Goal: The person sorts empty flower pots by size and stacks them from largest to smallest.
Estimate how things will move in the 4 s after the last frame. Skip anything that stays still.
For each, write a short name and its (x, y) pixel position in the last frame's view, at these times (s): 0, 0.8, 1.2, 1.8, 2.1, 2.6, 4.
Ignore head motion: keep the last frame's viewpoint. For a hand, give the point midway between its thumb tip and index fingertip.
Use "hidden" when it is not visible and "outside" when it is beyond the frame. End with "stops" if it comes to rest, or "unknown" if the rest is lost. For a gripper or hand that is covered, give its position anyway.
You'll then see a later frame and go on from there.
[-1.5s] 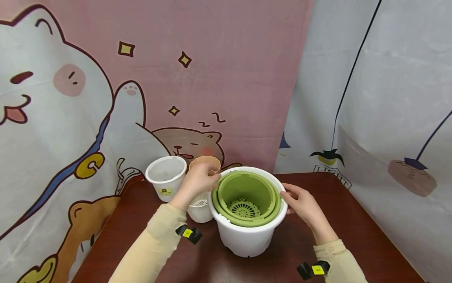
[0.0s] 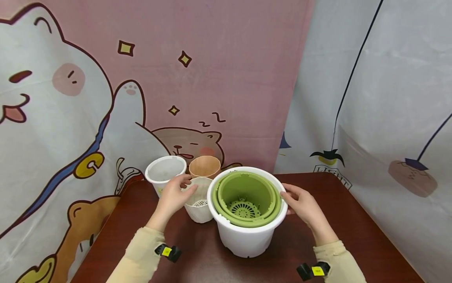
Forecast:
left hand: (200, 182) (174, 186) (172, 183) (173, 177) (174, 177) (175, 180) (172, 188)

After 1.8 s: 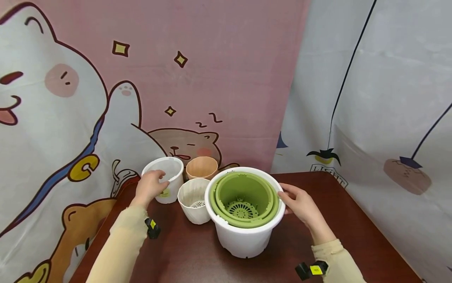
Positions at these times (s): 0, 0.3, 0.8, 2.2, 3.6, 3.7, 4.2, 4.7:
white flower pot with yellow label: (163, 179) (163, 180) (163, 179) (163, 183) (156, 188) (155, 187) (152, 178) (153, 169)
left hand: (170, 179) (171, 179) (172, 181) (169, 189) (158, 187) (157, 186) (152, 180) (151, 175)

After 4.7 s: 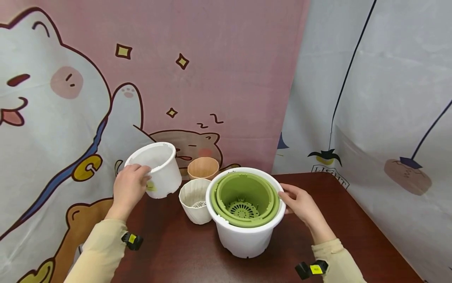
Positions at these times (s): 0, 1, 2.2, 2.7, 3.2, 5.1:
white flower pot with yellow label: (155, 169) (168, 155) (207, 148) (222, 154) (235, 161) (247, 187)
left hand: (153, 175) (162, 165) (194, 161) (210, 166) (222, 172) (236, 198)

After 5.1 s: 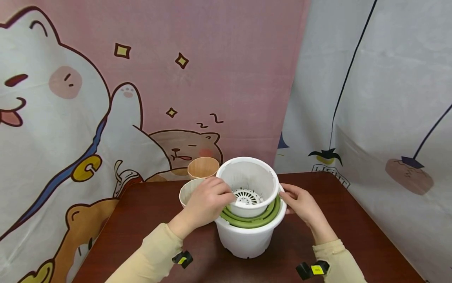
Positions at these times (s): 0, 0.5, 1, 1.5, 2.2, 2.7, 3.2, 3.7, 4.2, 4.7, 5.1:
left hand: (237, 198) (238, 202) (238, 204) (238, 205) (238, 205) (237, 207) (243, 211) (225, 197) (209, 188) (198, 185) (191, 185)

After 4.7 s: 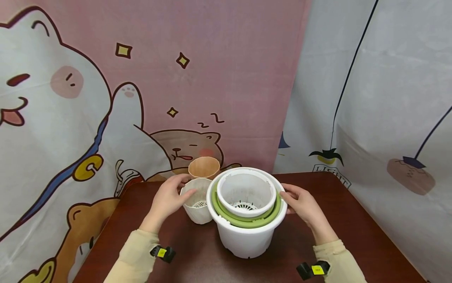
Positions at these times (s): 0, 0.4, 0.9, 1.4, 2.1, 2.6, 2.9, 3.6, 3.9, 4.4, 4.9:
cream faceted flower pot: (198, 201) (198, 201) (198, 201) (198, 201) (198, 201) (199, 200) (199, 200) (195, 200) (193, 201) (190, 203) (186, 197)
left hand: (198, 184) (192, 184) (187, 183) (186, 187) (188, 191) (187, 194) (187, 195) (181, 198) (179, 199) (174, 198) (169, 194)

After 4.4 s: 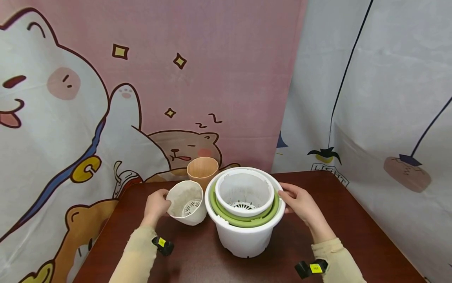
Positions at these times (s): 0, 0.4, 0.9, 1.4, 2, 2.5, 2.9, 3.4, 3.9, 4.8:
cream faceted flower pot: (186, 203) (183, 197) (180, 187) (179, 171) (190, 156) (206, 152) (222, 157) (232, 168) (239, 178) (245, 184)
left hand: (173, 198) (168, 194) (164, 185) (162, 169) (171, 153) (187, 146) (204, 149) (217, 156) (225, 163) (231, 171)

